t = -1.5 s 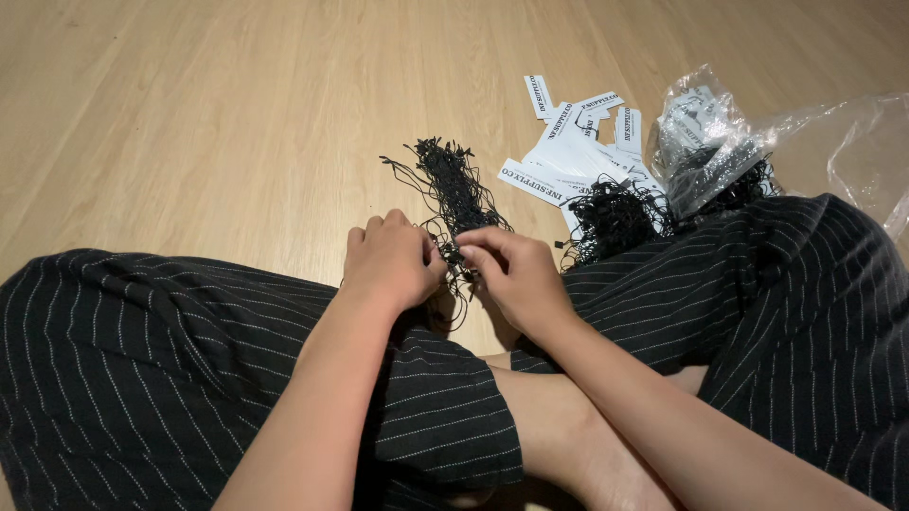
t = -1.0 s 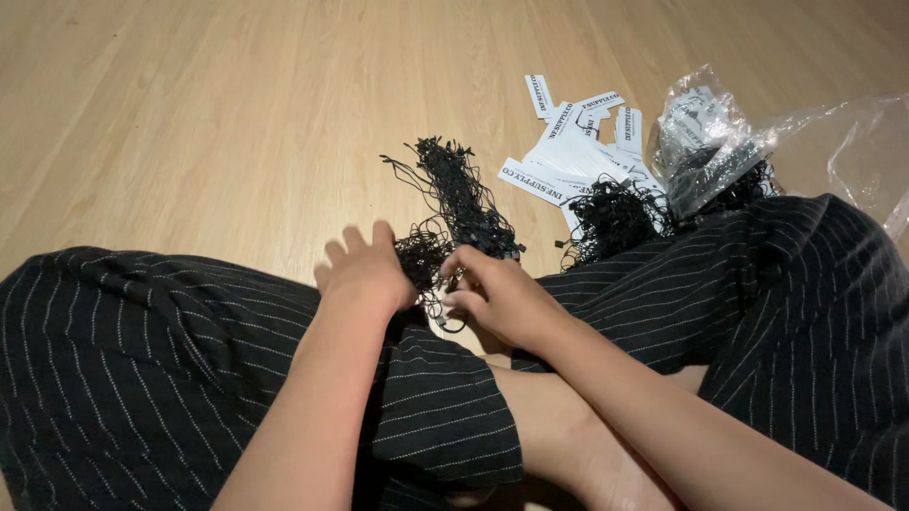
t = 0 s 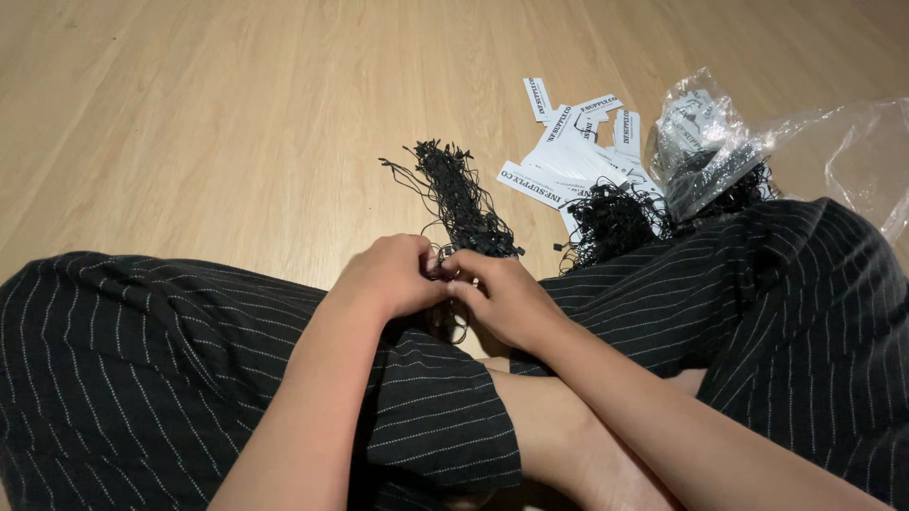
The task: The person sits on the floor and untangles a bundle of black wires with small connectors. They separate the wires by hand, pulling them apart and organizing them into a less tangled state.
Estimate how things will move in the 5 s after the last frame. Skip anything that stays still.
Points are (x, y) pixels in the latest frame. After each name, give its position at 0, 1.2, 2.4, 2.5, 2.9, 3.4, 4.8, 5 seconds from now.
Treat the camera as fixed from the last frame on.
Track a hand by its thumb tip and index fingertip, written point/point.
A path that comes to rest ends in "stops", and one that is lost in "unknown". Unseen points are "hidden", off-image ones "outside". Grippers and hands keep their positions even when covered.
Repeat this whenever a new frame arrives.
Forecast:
tangled clump of black cords: (442, 277) (448, 274) (449, 278) (450, 278) (439, 260) (447, 283) (413, 259) (417, 271)
left hand: (451, 288)/(434, 285) (448, 246)/(458, 219) (451, 262)/(462, 194) (446, 259)/(457, 190) (432, 276)/(422, 224) (456, 231)/(457, 258) (444, 174)/(431, 189) (409, 294)/(406, 277)
right hand: (452, 285)/(441, 277) (458, 248)/(445, 226) (464, 248)/(459, 244) (464, 252)/(459, 246) (472, 240)/(466, 239) (506, 204)/(500, 206) (498, 245)/(508, 225) (511, 243)/(514, 223)

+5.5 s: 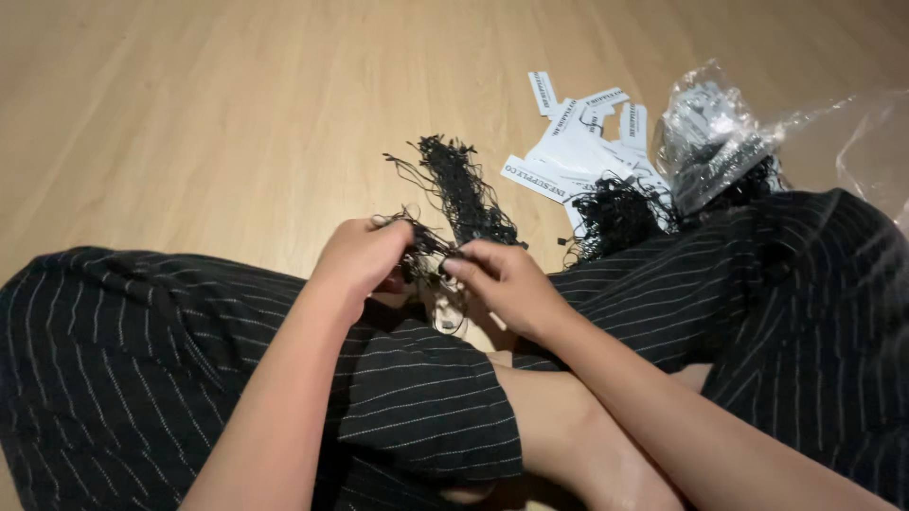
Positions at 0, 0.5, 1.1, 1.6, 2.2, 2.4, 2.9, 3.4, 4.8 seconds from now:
tangled clump of black cords: (418, 253) (396, 251) (425, 265) (421, 261) (442, 272) (442, 274) (445, 282) (436, 274) (443, 290)
left hand: (413, 242)/(416, 251) (377, 249)/(376, 253) (425, 236)/(416, 255) (413, 231)/(411, 254) (450, 248)/(444, 265) (453, 243)/(438, 263) (446, 251)/(451, 267) (425, 248)/(420, 263) (452, 240)/(454, 258)
right hand: (452, 265)/(448, 271) (452, 265)/(461, 241) (450, 257)/(451, 248) (450, 273)/(453, 235) (456, 255)/(457, 239) (455, 258)/(460, 240) (455, 256)/(459, 236) (457, 257)/(461, 248) (467, 241)/(464, 237)

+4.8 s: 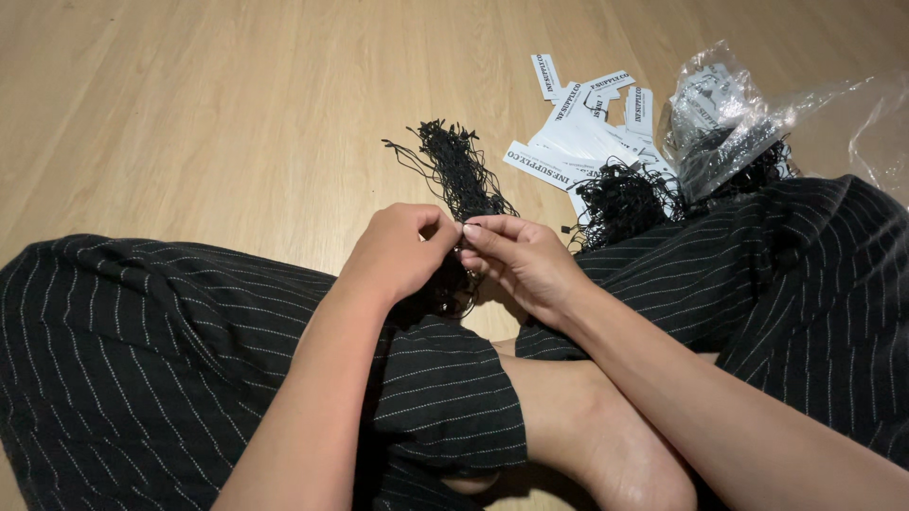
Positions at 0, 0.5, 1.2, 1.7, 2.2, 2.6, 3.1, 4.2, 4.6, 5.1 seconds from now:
tangled clump of black cords: (446, 280) (440, 275) (445, 282) (440, 267) (444, 261) (448, 270) (439, 271) (437, 270) (446, 278) (446, 278)
single black cord with connector: hidden hidden hidden hidden hidden hidden (455, 214) (421, 172) (450, 191) (482, 212)
left hand: (455, 229)/(457, 247) (416, 201)/(426, 220) (452, 223)/(459, 230) (432, 213)/(437, 211) (441, 213)/(433, 204) (468, 220)/(469, 207) (459, 168)/(457, 171) (342, 114)/(366, 108) (449, 206)/(456, 204) (475, 215)/(490, 213)
right hand: (470, 231)/(467, 227) (472, 228)/(467, 229) (465, 232)/(464, 216) (472, 230)/(469, 232) (459, 226)/(459, 221) (474, 223)/(485, 201) (450, 243)/(452, 244) (445, 252)/(442, 253) (431, 250)/(453, 213) (474, 212)/(448, 215)

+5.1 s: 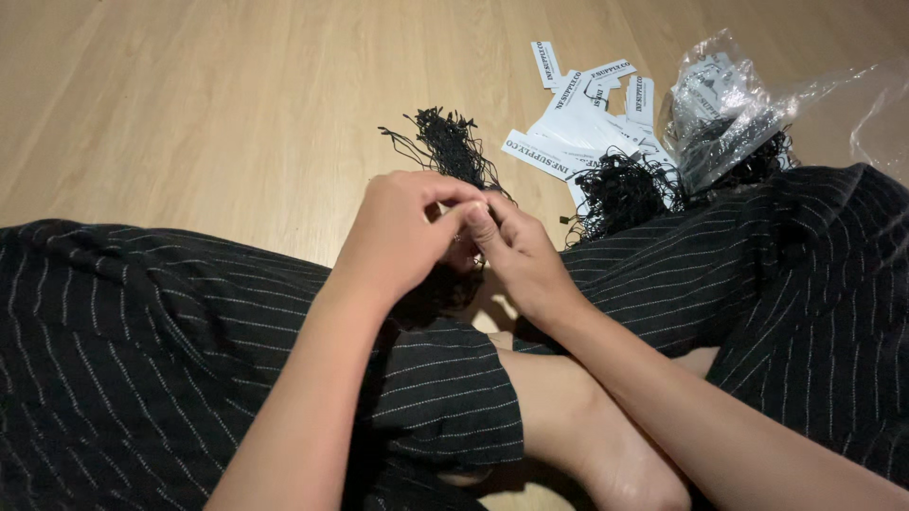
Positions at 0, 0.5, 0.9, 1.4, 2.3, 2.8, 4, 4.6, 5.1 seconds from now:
tangled clump of black cords: (449, 281) (449, 281) (449, 281) (449, 281) (467, 275) (443, 279) (432, 271) (411, 285) (420, 277)
single black cord with connector: (480, 203) (452, 127) (477, 144) hidden hidden hidden hidden hidden hidden
single black cord with connector: hidden hidden hidden hidden hidden hidden (452, 214) (436, 208) (480, 211)
left hand: (473, 206)/(489, 205) (386, 82)/(402, 95) (431, 63)/(447, 75) (431, 83)/(437, 88) (482, 229)/(470, 231) (425, 264)/(421, 265) (449, 164)/(478, 195) (356, 201)/(376, 222) (427, 232)/(413, 230)
right hand: (472, 203)/(445, 206) (525, 188)/(503, 193) (538, 185)/(531, 176) (532, 187)/(525, 180) (520, 195)/(510, 188) (440, 263)/(435, 232) (471, 221)/(457, 209) (517, 193)/(508, 189) (561, 199)/(554, 191)

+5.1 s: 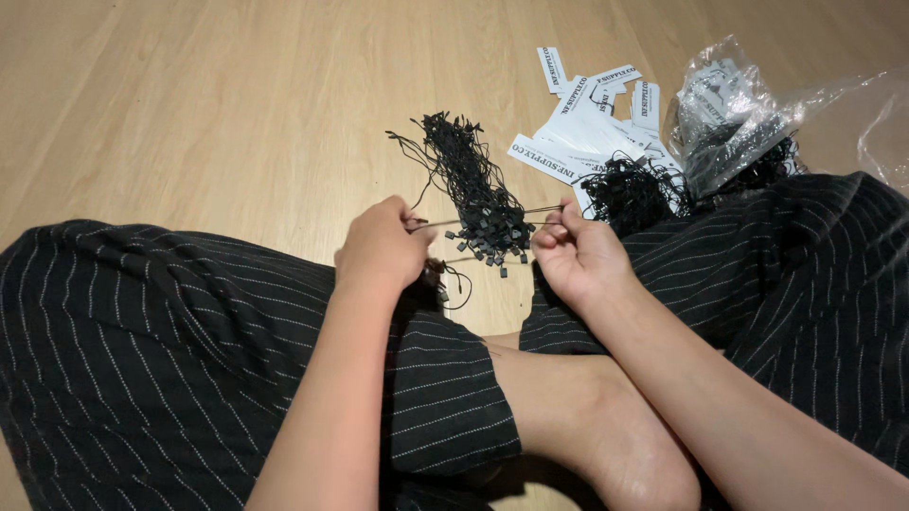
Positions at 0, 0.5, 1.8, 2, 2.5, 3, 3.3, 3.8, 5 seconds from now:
tangled clump of black cords: (426, 281) (418, 278) (391, 259) stops
single black cord with connector: (486, 217) (488, 222) (504, 187) (484, 180) (472, 166) (480, 166) hidden hidden hidden
left hand: (434, 237)/(420, 235) (398, 247)/(397, 211) (430, 185)/(443, 211) (379, 155)/(402, 193) (371, 121)/(390, 134) (437, 106)/(452, 117) (433, 128)/(407, 142) (395, 169)/(390, 179) (424, 129)/(441, 115)
right hand: (566, 205)/(559, 197) (587, 199)/(582, 185) (562, 189)/(558, 183) (568, 192)/(563, 185) (542, 195)/(539, 189) (506, 214)/(507, 202) (507, 203)/(513, 199) (518, 201)/(517, 192) (513, 206)/(514, 203)

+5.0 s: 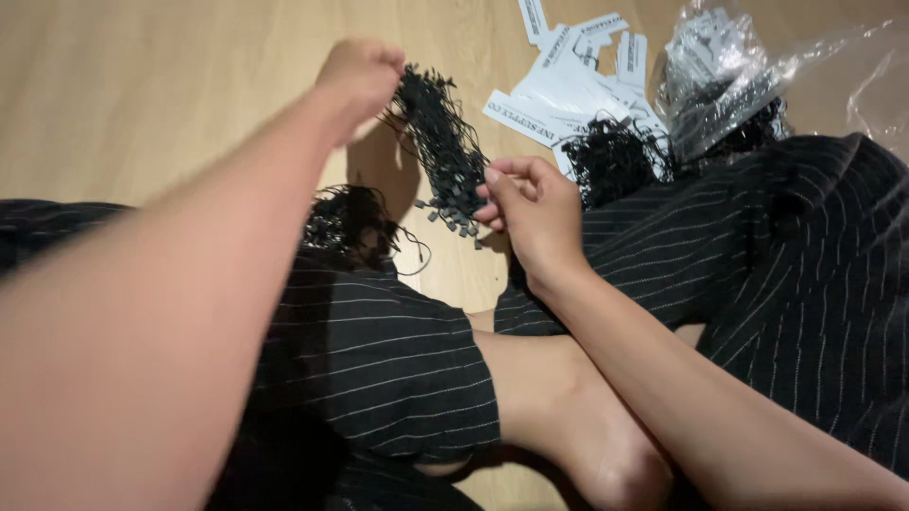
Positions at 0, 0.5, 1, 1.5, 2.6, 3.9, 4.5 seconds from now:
tangled clump of black cords: (347, 227) (347, 227) (411, 254) (417, 246) (423, 267) (431, 236) (451, 228)
left hand: (388, 83)/(408, 65) (381, 198)/(368, 187) (436, 212)/(427, 225) (417, 222)/(423, 215) (418, 221)/(428, 217) (440, 212)/(440, 205) (467, 198)/(467, 178)
right hand: (489, 173)/(490, 170) (440, 207)/(443, 185) (422, 245)/(421, 233) (431, 232)/(434, 220) (432, 232)/(426, 224) (446, 200)/(445, 188) (492, 177)/(475, 183)

